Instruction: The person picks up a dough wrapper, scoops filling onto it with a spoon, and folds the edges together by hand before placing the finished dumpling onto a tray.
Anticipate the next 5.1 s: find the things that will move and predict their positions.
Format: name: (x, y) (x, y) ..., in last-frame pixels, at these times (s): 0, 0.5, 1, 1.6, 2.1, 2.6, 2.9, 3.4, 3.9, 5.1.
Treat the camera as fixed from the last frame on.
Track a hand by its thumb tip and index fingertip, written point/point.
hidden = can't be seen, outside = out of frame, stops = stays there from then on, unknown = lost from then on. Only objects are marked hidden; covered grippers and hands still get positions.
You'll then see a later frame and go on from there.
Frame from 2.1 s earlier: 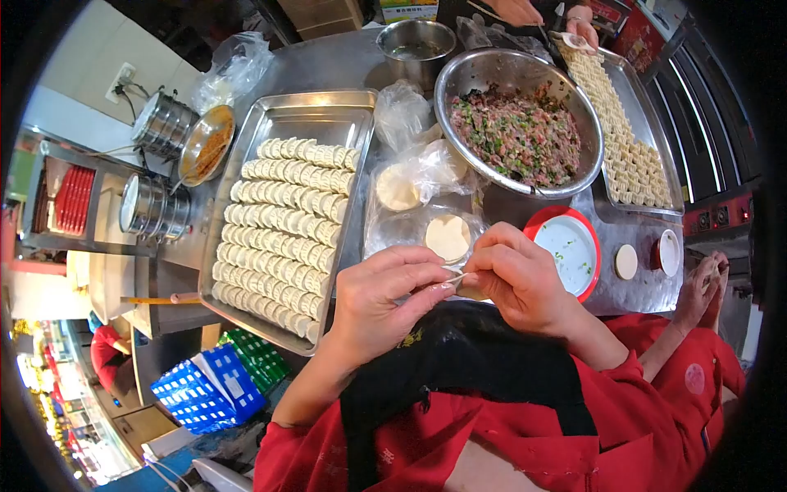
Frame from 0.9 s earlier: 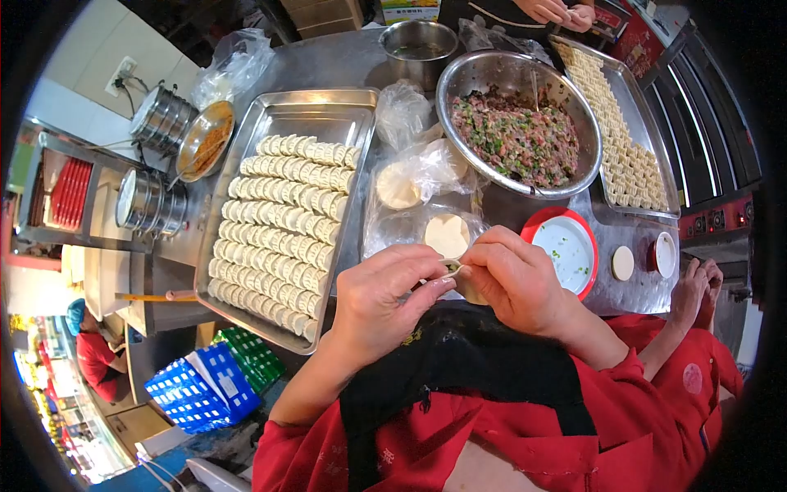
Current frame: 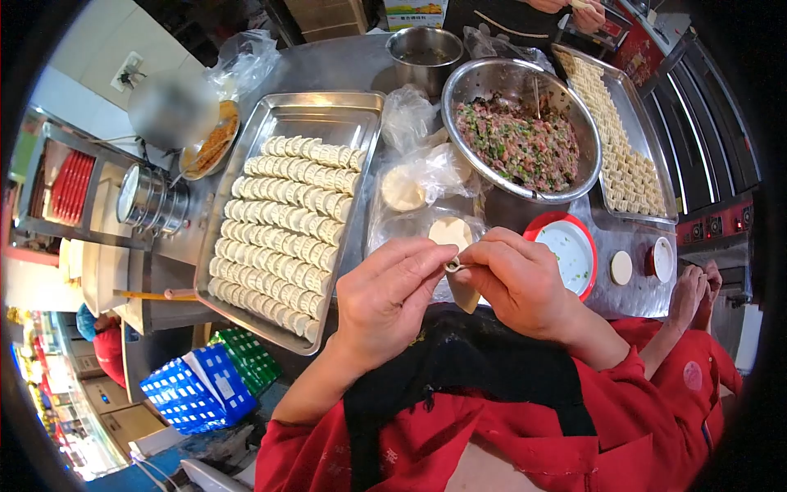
pleated dumpling: (461, 283) (451, 288) (453, 293) (393, 248) (401, 236) (391, 218) (278, 151) (263, 146) stops
left hand: (437, 270)/(450, 246) (426, 277)/(455, 244) (448, 298)/(450, 232) (419, 260)/(407, 216) (412, 252)/(410, 208) (411, 229)/(414, 198) (289, 150)/(285, 141) (259, 147)/(261, 138) (269, 131)/(266, 116) (438, 255)/(437, 249)
right hand: (462, 275)/(466, 259) (454, 275)/(457, 266) (453, 276)/(459, 267) (429, 262)/(431, 237) (427, 251)/(411, 226) (403, 216)/(394, 196) (426, 206)/(420, 182) (435, 211)/(433, 196) (449, 246)/(451, 238) (454, 238)/(451, 241)

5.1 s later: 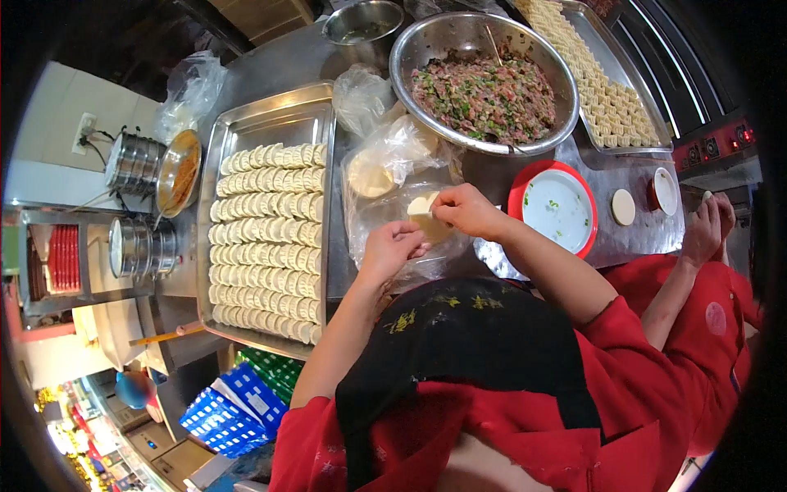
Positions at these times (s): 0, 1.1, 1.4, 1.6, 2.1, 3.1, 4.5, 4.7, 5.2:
round dough wrapper: (429, 215) (475, 232) (456, 234) (443, 208) (458, 181) (453, 172) (489, 217) (494, 214) (476, 213)
metal spoon: (510, 145) (510, 145) (510, 145) (501, 126) (492, 104) (500, 122) (572, 230) (560, 242) (547, 207)
left hand: (421, 235)/(420, 228) (441, 204)/(444, 186) (462, 226)/(468, 218) (440, 193)/(450, 189) (447, 162)/(461, 167) (431, 145)/(457, 150) (466, 190)/(494, 195) (471, 187)/(498, 192) (446, 188)/(480, 185)
right hand: (434, 214)/(433, 217) (484, 217)/(471, 214) (497, 165)/(499, 140) (527, 145)/(529, 141) (507, 121)/(508, 116) (531, 125)/(521, 130) (567, 264)/(576, 248) (561, 267)/(567, 254) (566, 244)/(562, 233)

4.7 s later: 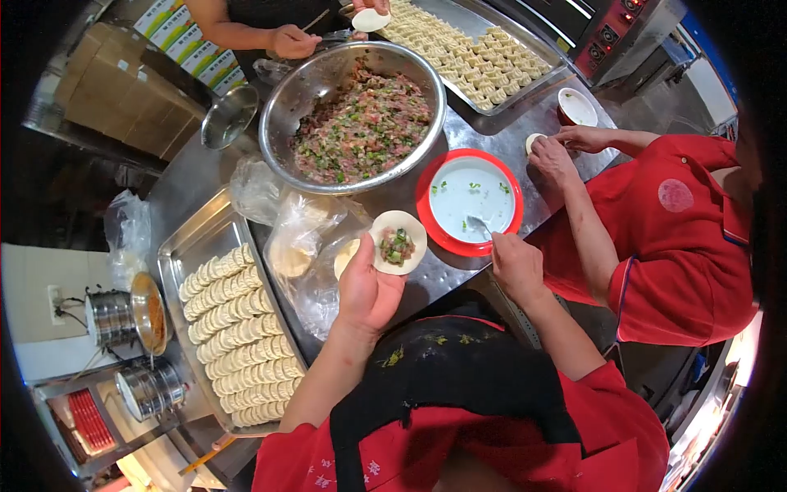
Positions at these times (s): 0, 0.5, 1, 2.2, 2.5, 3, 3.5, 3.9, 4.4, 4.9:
round dough wrapper: (397, 242) (375, 254) (359, 302) (306, 316) (289, 301) (281, 302) (286, 299) (327, 346) (318, 343) (315, 336)
metal spoon: (483, 226) (424, 221) (365, 256) (364, 154) (382, 175) stops
left hand: (362, 232)/(391, 221) (336, 248)/(366, 229) (294, 288)/(346, 262) (267, 329)/(290, 294) (254, 317)/(273, 279) (253, 325)/(265, 281) (258, 317)/(267, 277) (348, 345)/(333, 316) (326, 361)/(309, 338) (336, 345)/(318, 330)
right hand: (496, 248)/(496, 234) (460, 245)/(452, 237) (397, 256)/(388, 249) (377, 154)/(375, 150) (341, 220)/(337, 214) (323, 333)/(317, 322) (329, 330)/(324, 321) (346, 330)/(345, 324) (364, 348)/(352, 315) (343, 326)/(337, 306)

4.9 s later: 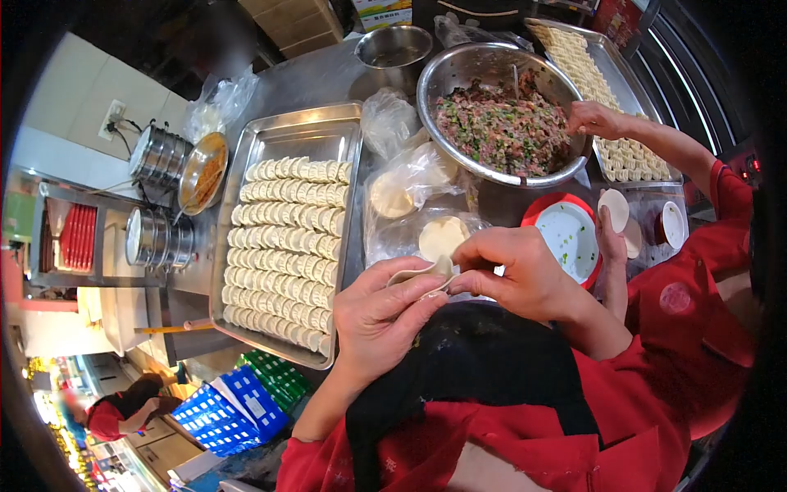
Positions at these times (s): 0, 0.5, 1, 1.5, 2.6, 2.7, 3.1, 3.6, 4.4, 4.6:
round dough wrapper: (424, 278) (419, 277) (433, 271) (440, 270) (450, 277) (448, 275) (450, 279) (449, 279) (448, 289) (452, 290)
right hand: (456, 282)/(460, 263) (451, 274)/(453, 263) (443, 282)/(443, 259) (448, 275)/(453, 261) (460, 285)/(460, 268) (459, 286)/(462, 269) (460, 288)/(459, 270) (461, 289)/(461, 271) (452, 291)/(445, 275) (453, 291)/(451, 272)

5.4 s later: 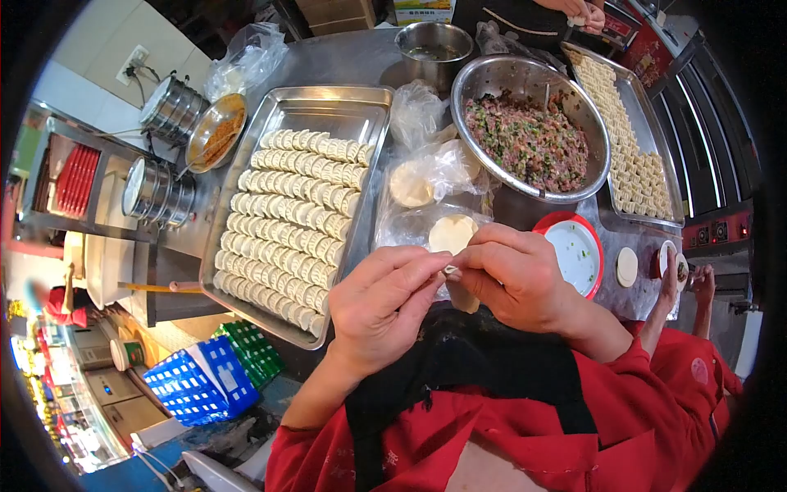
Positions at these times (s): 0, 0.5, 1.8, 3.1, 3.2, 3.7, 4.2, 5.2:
round dough wrapper: (460, 287) (447, 300) (391, 253) (257, 139) stops
round dough wrapper: (453, 235) (453, 235) (453, 235) (453, 235) (453, 235) (453, 235) (462, 232) (472, 230)
left hand: (434, 278)/(445, 253) (416, 296)/(419, 245) (414, 259)/(396, 216) (254, 140)/(257, 131) (249, 139)/(252, 129) (260, 132)/(254, 125) (395, 222)/(400, 214) (467, 207)/(481, 213)
right hand: (459, 277)/(460, 261) (446, 294)/(441, 277) (416, 261)/(395, 232) (393, 213)/(389, 194) (398, 213)/(394, 195) (461, 231)/(458, 221) (425, 249)/(441, 237) (552, 181)/(552, 179)

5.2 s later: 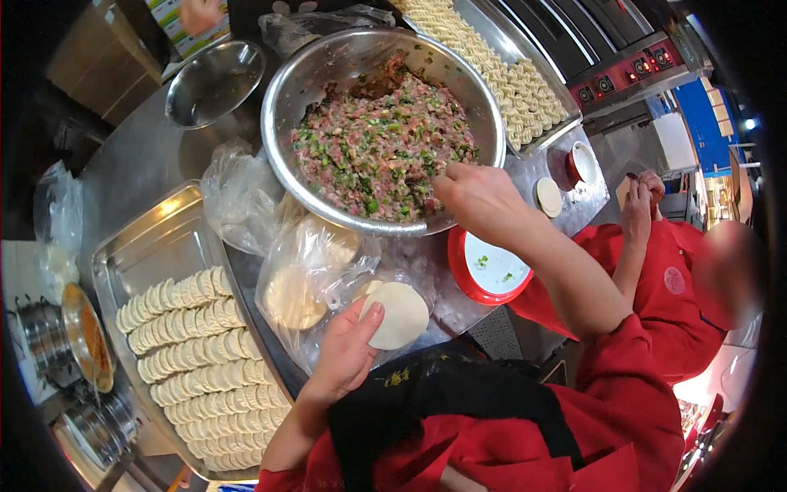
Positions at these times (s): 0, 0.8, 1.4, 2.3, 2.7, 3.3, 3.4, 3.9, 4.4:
round dough wrapper: (395, 315) (378, 273) (381, 241) (438, 312) (435, 305) (451, 296) (441, 294) (466, 275) (489, 295)
metal spoon: (432, 202) (407, 203) (430, 209) (480, 308) (473, 312) (490, 309) (514, 278) (548, 268) (533, 278)
left hand: (376, 305)/(393, 291) (351, 266)/(368, 250) (329, 228)/(369, 204) (395, 298)/(438, 280) (397, 289)/(436, 273) (416, 279)/(452, 265) (406, 280)/(440, 264) (439, 265)/(460, 244) (462, 280)/(484, 260)
right hand: (454, 198)/(452, 194) (438, 213)/(438, 213) (491, 223)/(477, 212) (511, 340)/(516, 327) (505, 344)/(506, 333) (527, 324)/(518, 311) (549, 299)/(537, 292) (560, 289)/(562, 281) (565, 296)/(557, 289)

